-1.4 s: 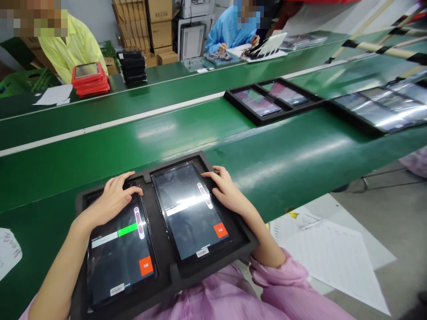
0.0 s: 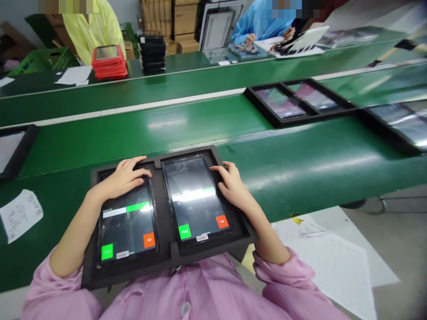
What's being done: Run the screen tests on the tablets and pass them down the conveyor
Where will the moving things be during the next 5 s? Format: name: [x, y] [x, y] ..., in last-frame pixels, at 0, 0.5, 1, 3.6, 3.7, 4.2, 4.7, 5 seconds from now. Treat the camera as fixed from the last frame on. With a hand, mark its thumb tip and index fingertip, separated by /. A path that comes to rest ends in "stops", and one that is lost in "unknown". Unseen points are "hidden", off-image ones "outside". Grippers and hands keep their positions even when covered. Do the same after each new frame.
black foam tray with two tablets: [165, 212] [165, 207] [165, 207] [273, 175] [288, 169] [334, 156] stops
black foam tray with two tablets: [10, 153] [10, 153] [10, 153] [10, 153] [10, 153] [10, 153] [13, 152] [57, 153]
left hand: [145, 177]/[149, 175] [91, 245]/[78, 217] [135, 196]/[138, 177] [220, 170]/[202, 154] [234, 166]/[218, 150] [122, 156]/[123, 150] [83, 157]/[79, 158] [120, 165]/[117, 166]
right hand: [220, 183]/[210, 169] [194, 238]/[179, 224] [214, 171]/[208, 161] [256, 238]/[246, 232] [215, 227]/[210, 228] [258, 167]/[253, 165] [245, 178]/[243, 178] [207, 180]/[203, 180]

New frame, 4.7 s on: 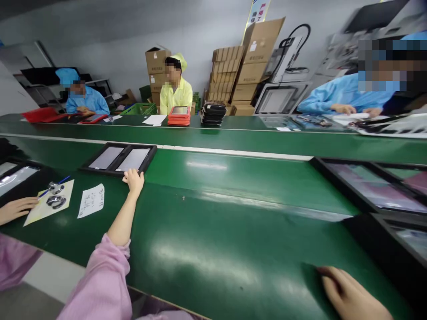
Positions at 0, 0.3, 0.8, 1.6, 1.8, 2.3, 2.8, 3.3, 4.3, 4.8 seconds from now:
black foam tray with two tablets: [120, 159] [144, 169] [186, 216] [193, 246] stops
left hand: [142, 173]/[139, 173] [166, 190]/[163, 190] [234, 306]/[228, 303] [144, 261]/[149, 233] [142, 250]/[144, 222] [140, 263]/[146, 241] [149, 249]/[147, 227] [149, 248]/[145, 229] [183, 226]/[176, 224] [177, 211]/[176, 209]
right hand: [313, 271]/[309, 269] [252, 246]/[246, 244] [237, 248]/[242, 231] [243, 296]/[232, 263] [250, 284]/[233, 257] [229, 280]/[220, 269] [236, 270]/[226, 260] [222, 274]/[220, 255] [228, 236]/[228, 229] [244, 226]/[237, 225]

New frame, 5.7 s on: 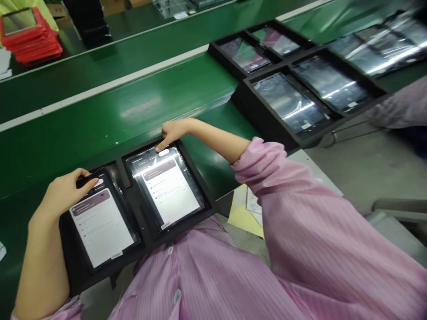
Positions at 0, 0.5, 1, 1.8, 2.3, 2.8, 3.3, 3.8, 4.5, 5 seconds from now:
left hand: [97, 178]/[88, 179] [98, 180]/[91, 177] [94, 171]/[96, 176] [115, 180]/[114, 170] [117, 200]/[110, 171] [118, 206]/[112, 173] [121, 196]/[122, 184] [118, 190]/[123, 183] [115, 185]/[122, 181] [114, 184]/[121, 178]
right hand: [157, 151]/[167, 142] [157, 158]/[166, 144] [161, 145]/[167, 144] [192, 169]/[181, 165] [184, 167]/[175, 165] [178, 179]/[173, 182] [189, 169]/[177, 160] [189, 170]/[178, 159] [186, 164]/[176, 155] [186, 164]/[176, 155]

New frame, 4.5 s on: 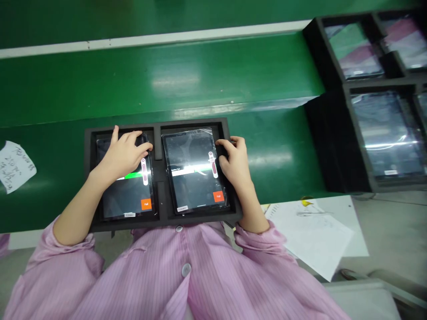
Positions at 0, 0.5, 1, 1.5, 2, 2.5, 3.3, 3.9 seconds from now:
left hand: [145, 151]/[151, 149] [144, 150]/[151, 146] [137, 139]/[144, 137] [138, 137]/[140, 137] [135, 137]/[138, 134] [136, 138]/[143, 136] [138, 144]/[148, 136] [137, 157]/[141, 161]

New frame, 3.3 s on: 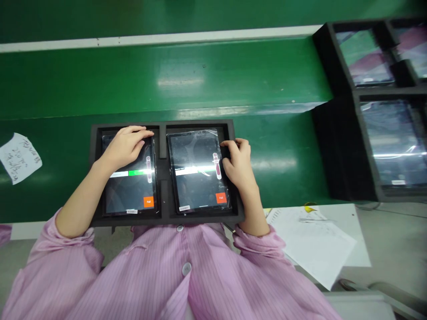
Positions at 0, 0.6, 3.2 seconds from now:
black foam tray with two tablets: [163, 173] [163, 173] [188, 150]
left hand: [143, 142]/[153, 134] [141, 154]/[146, 158] unknown
right hand: [226, 159]/[220, 146] [226, 158]/[220, 145] [241, 193]/[235, 185]

